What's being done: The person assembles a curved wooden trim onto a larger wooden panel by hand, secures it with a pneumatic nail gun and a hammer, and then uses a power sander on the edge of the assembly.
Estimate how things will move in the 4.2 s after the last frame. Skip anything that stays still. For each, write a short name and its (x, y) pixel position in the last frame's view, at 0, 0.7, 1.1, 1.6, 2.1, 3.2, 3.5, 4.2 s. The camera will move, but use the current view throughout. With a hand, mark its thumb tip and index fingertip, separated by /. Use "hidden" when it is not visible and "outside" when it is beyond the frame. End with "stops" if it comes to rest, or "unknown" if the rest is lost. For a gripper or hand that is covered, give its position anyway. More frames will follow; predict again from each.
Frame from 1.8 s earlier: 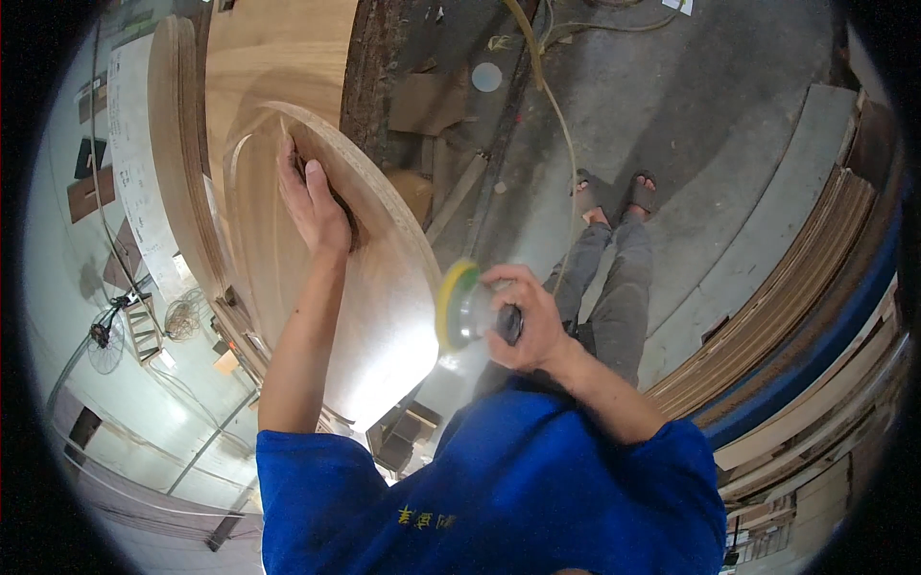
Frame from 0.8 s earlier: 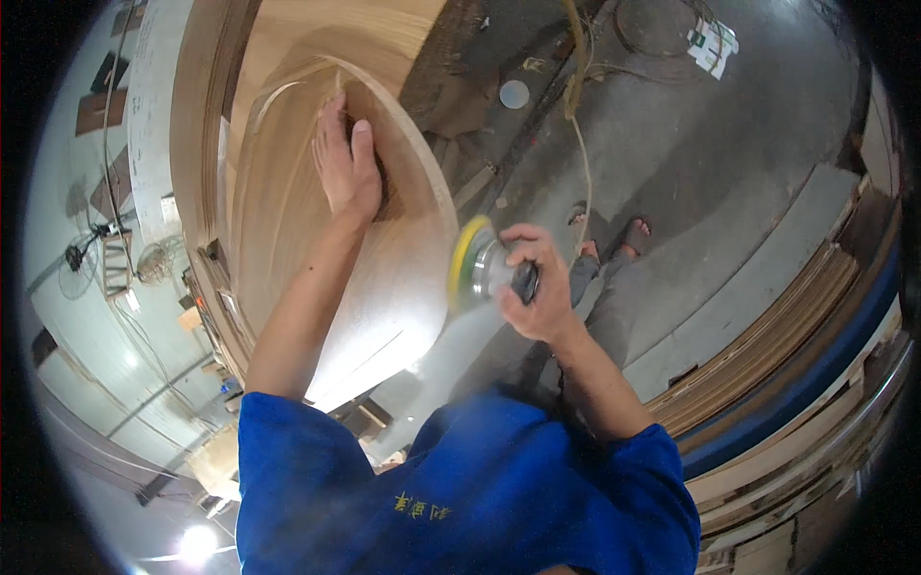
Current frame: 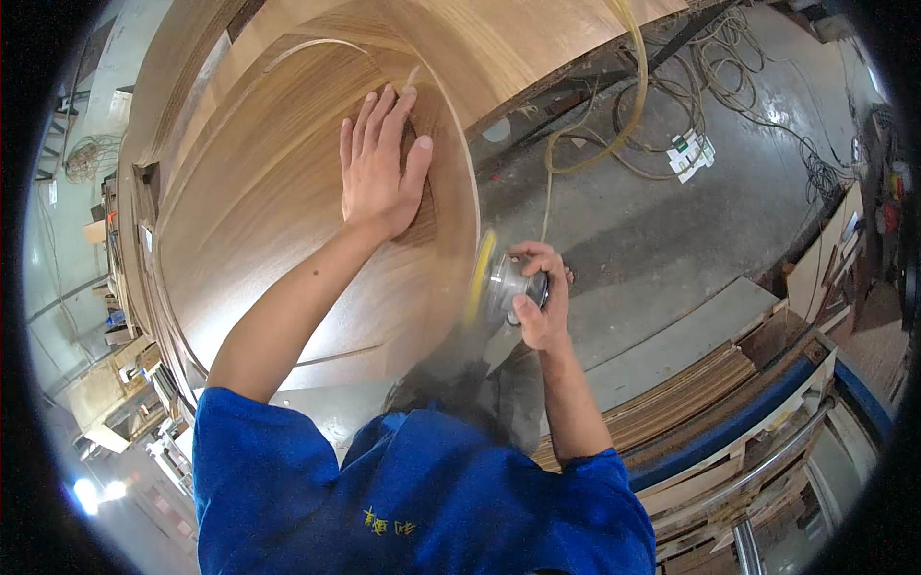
orbital sander with yellow pad: (505, 286) (501, 246) (497, 223) (498, 204) (588, 257) (617, 306) (594, 331) (591, 371)
rounded wooden panel with curved trim: (314, 223) (333, 161) (344, 144) (363, 153) (379, 147) (337, 209) (337, 233) (309, 262)
left hand: (424, 139)/(407, 93) (407, 141)/(394, 99) (402, 140)/(387, 104) (402, 138)/(387, 101) (456, 209)/(425, 135) (399, 358)/(386, 313) (414, 352)/(400, 308) (381, 363)/(366, 337)
right hand: (513, 297)/(528, 272) (516, 261)/(524, 229) (514, 243)/(520, 210) (513, 230)/(519, 197) (593, 271)/(607, 247) (626, 313)/(637, 301) (602, 340)/(616, 327) (601, 380)/(615, 369)

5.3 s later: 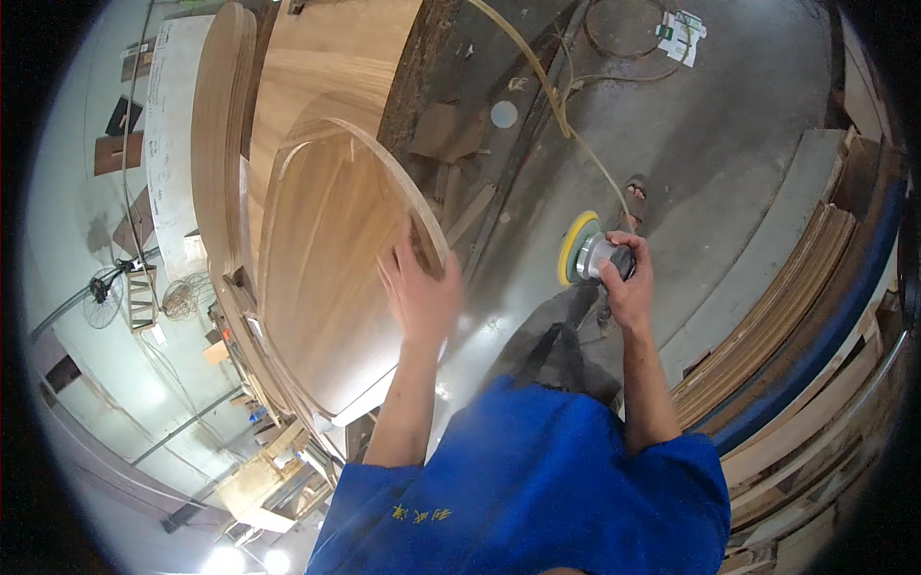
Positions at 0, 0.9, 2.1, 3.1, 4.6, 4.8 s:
orbital sander with yellow pad: (593, 253) (516, 210) (460, 208) (462, 231) (465, 239) (460, 221)
rounded wooden panel with curved trim: (345, 266) (341, 223) hidden (327, 211) (337, 203) (340, 200)
left hand: (447, 255)/(404, 219) (384, 206)/(359, 183) unknown
right hand: (603, 263)/(616, 241) (525, 221)/(527, 191) (477, 222)/(475, 194) (478, 238)/(480, 211) (480, 238)/(484, 220) (474, 228)/(478, 204)

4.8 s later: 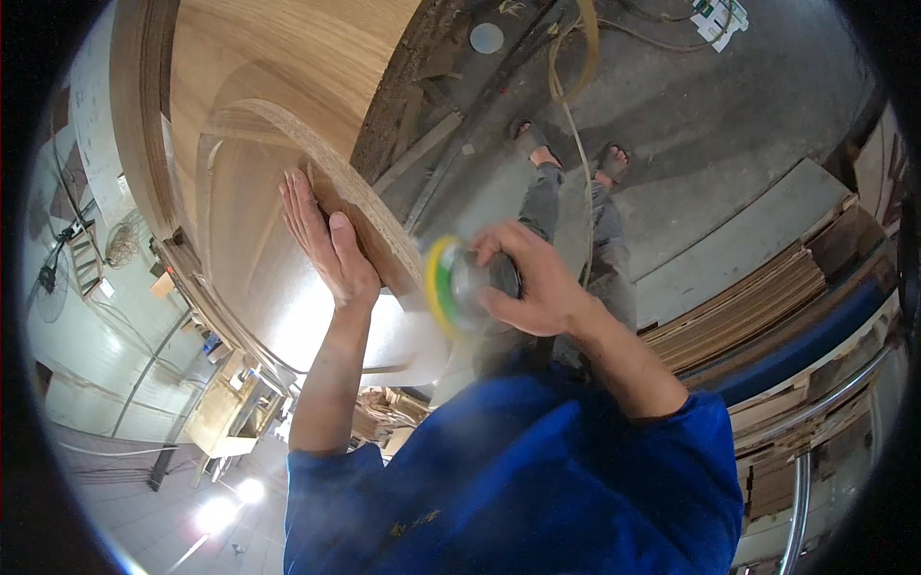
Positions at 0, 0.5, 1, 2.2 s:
orbital sander with yellow pad: (466, 285) (478, 316) (480, 329) (430, 239)
rounded wooden panel with curved trim: (302, 252) (309, 252) (310, 255) (278, 238)
right hand: (483, 298)/(488, 262) (493, 330)/(499, 298) (494, 345)/(498, 313) (454, 240)/(450, 203)

